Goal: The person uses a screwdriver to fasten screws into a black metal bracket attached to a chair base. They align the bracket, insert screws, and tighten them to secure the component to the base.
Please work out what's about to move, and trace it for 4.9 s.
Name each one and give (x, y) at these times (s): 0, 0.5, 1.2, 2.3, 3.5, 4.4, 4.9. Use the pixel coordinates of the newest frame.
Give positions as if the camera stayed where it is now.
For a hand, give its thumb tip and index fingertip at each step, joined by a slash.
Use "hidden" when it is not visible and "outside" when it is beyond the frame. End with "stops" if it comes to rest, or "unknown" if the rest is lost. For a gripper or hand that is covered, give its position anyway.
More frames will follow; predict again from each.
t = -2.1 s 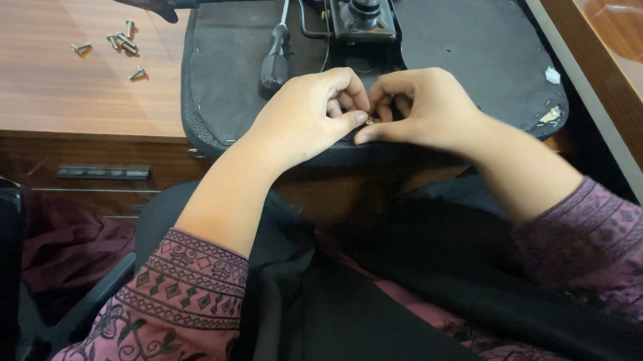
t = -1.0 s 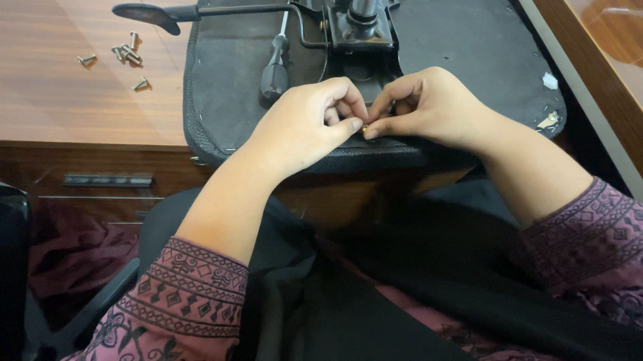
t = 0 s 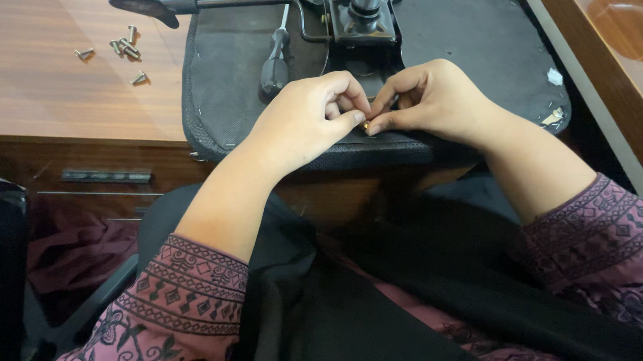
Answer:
left hand: (356, 115)/(363, 109) (356, 115)/(360, 107) (356, 117)/(359, 110) (358, 115)/(357, 108) (354, 112)/(350, 90) (350, 102)/(350, 91) (287, 98)/(271, 49)
right hand: (372, 130)/(375, 119) (374, 129)/(371, 114) (370, 137)/(370, 121) (362, 138)/(379, 126) (369, 140)/(372, 132) (357, 145)/(402, 126) (355, 91)/(386, 111)

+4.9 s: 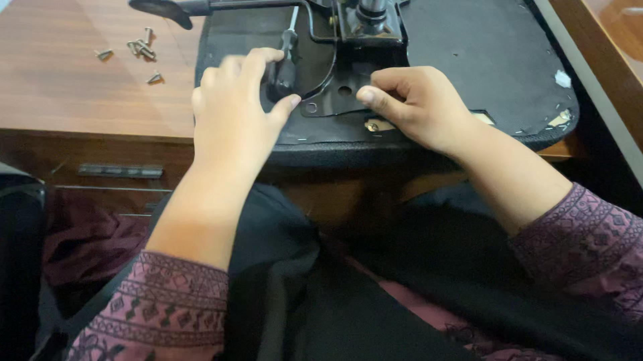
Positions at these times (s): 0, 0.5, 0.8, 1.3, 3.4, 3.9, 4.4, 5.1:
black-handled screwdriver: (286, 53) (259, 12) outside (356, 23) (380, 21) (382, 20) (376, 26) (377, 23)
left hand: (293, 99)/(278, 52) outside (271, 9)/outside (301, 16)/(293, 3) outside outside outside (391, 38)/outside
right hand: (359, 93)/(389, 113) (372, 83)/(368, 48) (374, 83)/(361, 49) (372, 97)/(367, 94) (368, 109)/(375, 102) (365, 107)/(376, 101) (365, 111)/(372, 103) (364, 111)/(368, 100)

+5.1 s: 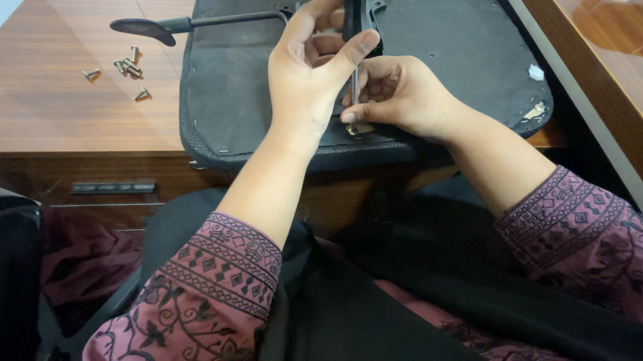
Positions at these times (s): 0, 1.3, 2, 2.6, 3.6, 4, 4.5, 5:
black-handled screwdriver: (354, 32) (355, 24) (354, 33) (348, 37) (360, 36) (360, 35) (360, 33) (366, 35)
left hand: (368, 46)/(347, 8) (354, 39)/(358, 32) (356, 42)/(361, 25) (356, 42)/(345, 48) (349, 36)/(374, 29) (348, 38)/(373, 32) (341, 35)/(375, 32) (346, 44)/(376, 34)

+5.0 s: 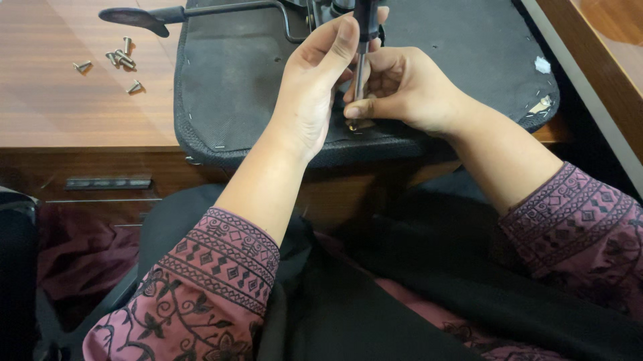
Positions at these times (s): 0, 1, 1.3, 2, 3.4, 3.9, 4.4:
black-handled screwdriver: (365, 28) (224, 26) (81, 45) (164, 94) (168, 99) stops
left hand: (344, 37)/(376, 27) (245, 26)/(261, 11) (74, 27)/(107, 42) (169, 117)/(158, 102) (357, 161)/(344, 110) (328, 153)/(346, 119) (338, 159)/(348, 120)
right hand: (352, 114)/(344, 91) (352, 69)/(343, 66) (359, 64)/(350, 68) (427, 15)/(417, 40) (387, 86)/(399, 48) (395, 74)/(401, 63) (395, 75)/(398, 51)

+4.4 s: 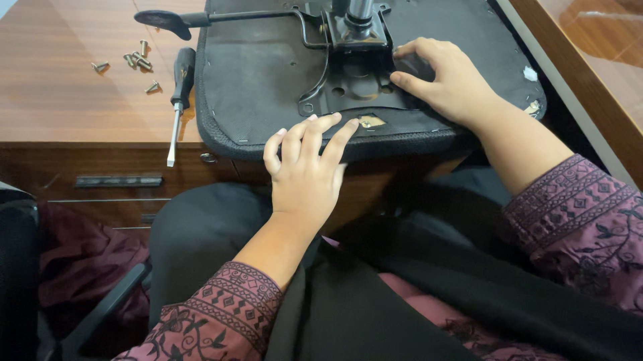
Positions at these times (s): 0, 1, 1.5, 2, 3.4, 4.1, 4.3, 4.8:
black padded chair seat: (367, 55) (367, 55) (367, 55) (367, 55) (353, 51) (340, 39) (339, 37) (344, 46)
black metal chair bracket with lever: (359, 44) (359, 42) (374, 38) (379, 34) (350, 17) stops
left hand: (341, 158)/(352, 120) (353, 158)/(345, 124) (352, 158)/(345, 124) (351, 158)/(345, 122) (343, 146)/(324, 118) (278, 80)/(266, 86) (281, 70)/(262, 68) (289, 66)/(280, 69)
right hand: (397, 79)/(400, 58) (401, 75)/(397, 66) (413, 60)/(413, 46) (421, 58)/(422, 47) (477, 38)/(529, 47) (475, 52)/(522, 74) (469, 50)/(502, 51) (400, 78)/(412, 51)

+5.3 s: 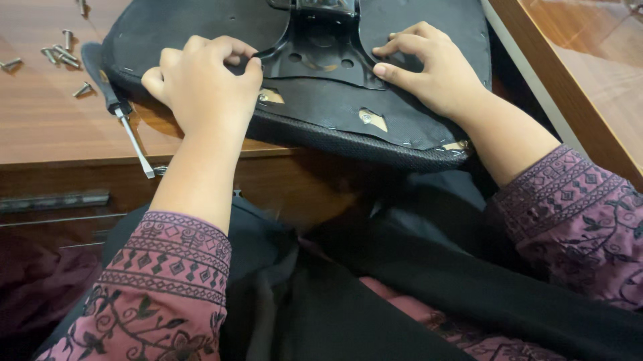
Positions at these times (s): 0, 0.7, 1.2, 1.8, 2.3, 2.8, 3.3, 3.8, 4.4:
black metal chair bracket with lever: (325, 15) (326, 16) (323, 12) (331, 12) (336, 12) (337, 10) stops
left hand: (254, 62)/(251, 58) (258, 65)/(254, 63) (271, 70)/(261, 67) (292, 76)/(281, 70) (309, 82)/(297, 71) (352, 111)/(310, 68) (442, 142)/(453, 104) (445, 141)/(462, 103) (436, 144)/(457, 105)
right hand: (380, 73)/(380, 51) (385, 70)/(381, 48) (387, 61)/(396, 37) (395, 51)/(402, 39) (398, 42)/(405, 37) stops

